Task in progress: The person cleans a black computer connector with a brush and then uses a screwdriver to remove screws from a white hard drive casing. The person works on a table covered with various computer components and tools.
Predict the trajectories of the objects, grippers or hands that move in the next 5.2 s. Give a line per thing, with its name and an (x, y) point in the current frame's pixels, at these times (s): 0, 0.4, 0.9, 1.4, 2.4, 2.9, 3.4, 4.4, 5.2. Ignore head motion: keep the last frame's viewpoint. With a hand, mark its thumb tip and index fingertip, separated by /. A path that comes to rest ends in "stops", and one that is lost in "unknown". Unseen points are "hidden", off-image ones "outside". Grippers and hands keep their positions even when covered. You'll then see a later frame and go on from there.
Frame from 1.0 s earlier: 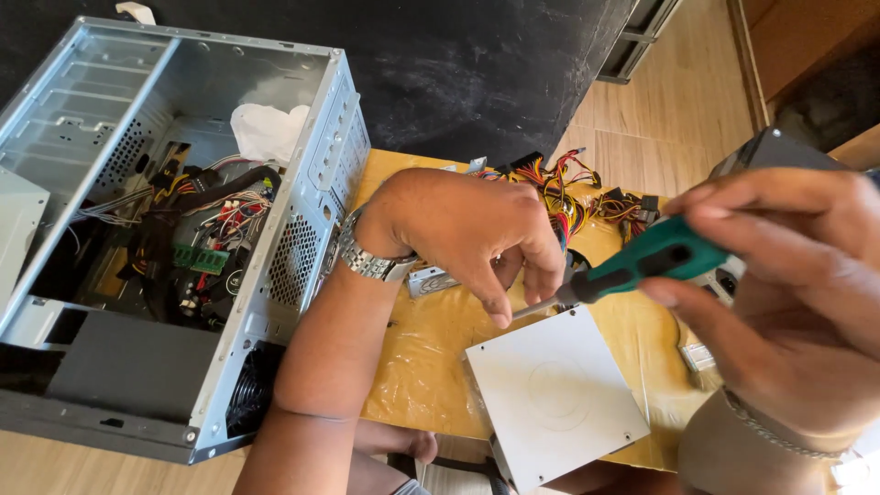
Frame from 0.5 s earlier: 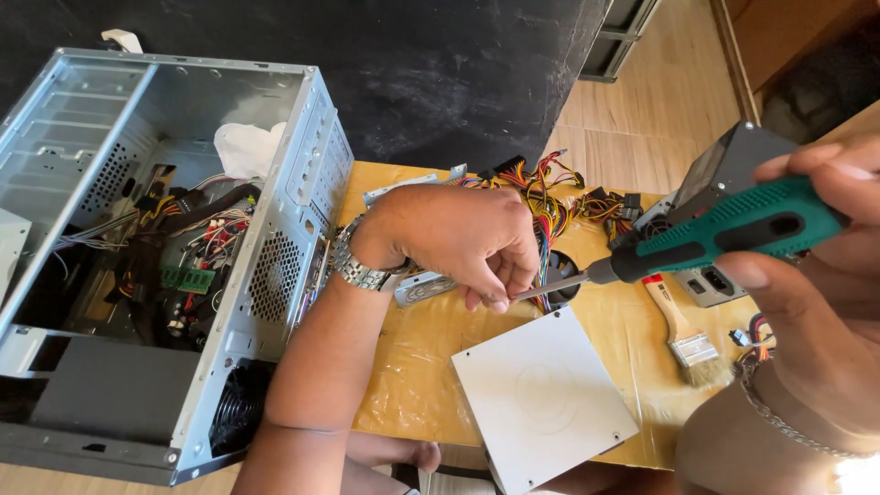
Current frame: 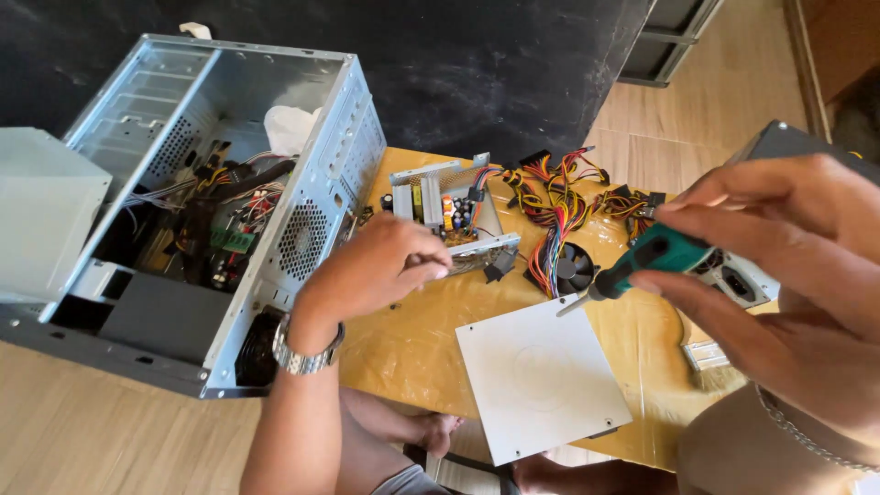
green-handled screwdriver: (639, 264) (597, 313) (594, 315) (588, 325) (627, 233) (627, 216) (603, 219) (626, 229) (629, 227)
left hand: (447, 270)/(448, 279) (400, 311)/(399, 301) (408, 316)/(391, 298) (374, 299)/(371, 288) (562, 322)/(556, 306) (564, 322)/(559, 305) (585, 292)/(590, 275) (600, 283)/(613, 262) (599, 292)/(585, 283)
right hand: (638, 284)/(668, 206) (598, 323)/(602, 263) (598, 327)/(596, 266) (605, 344)/(577, 288) (622, 245)/(614, 192) (616, 222)/(646, 161) (580, 221)/(610, 169) (653, 233)/(633, 187) (624, 230)/(628, 180)

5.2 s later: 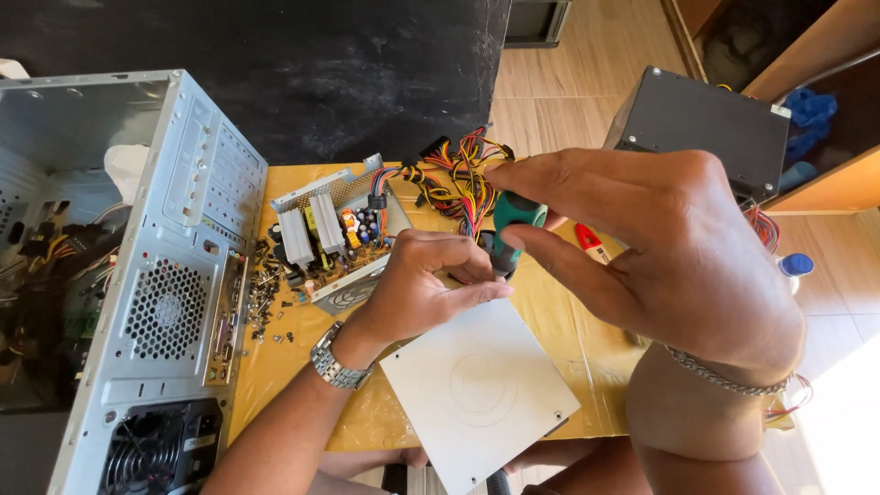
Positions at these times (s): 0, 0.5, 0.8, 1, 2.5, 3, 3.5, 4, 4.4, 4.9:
green-handled screwdriver: (512, 231) (507, 238) (506, 238) hidden (528, 239) (510, 270) (519, 263) (648, 320) (635, 285) (575, 326)
left hand: (513, 291)/(496, 283) (515, 297)/(476, 292) (489, 294)/(480, 279) (473, 288)/(467, 283) (492, 291)/(476, 306) (479, 309)/(487, 293) (483, 298)/(476, 307) (463, 308)/(452, 323) (305, 372)/(302, 366) (300, 367)/(303, 358)
right hand: (507, 236)/(498, 177) (500, 248)/(479, 204) (499, 257)/(477, 185) (493, 245)/(473, 175) (552, 236)/(519, 175) (543, 264)/(485, 220) (526, 298)/(493, 219) (701, 353)/(661, 276) (625, 304)/(622, 247) (578, 359)/(608, 351)

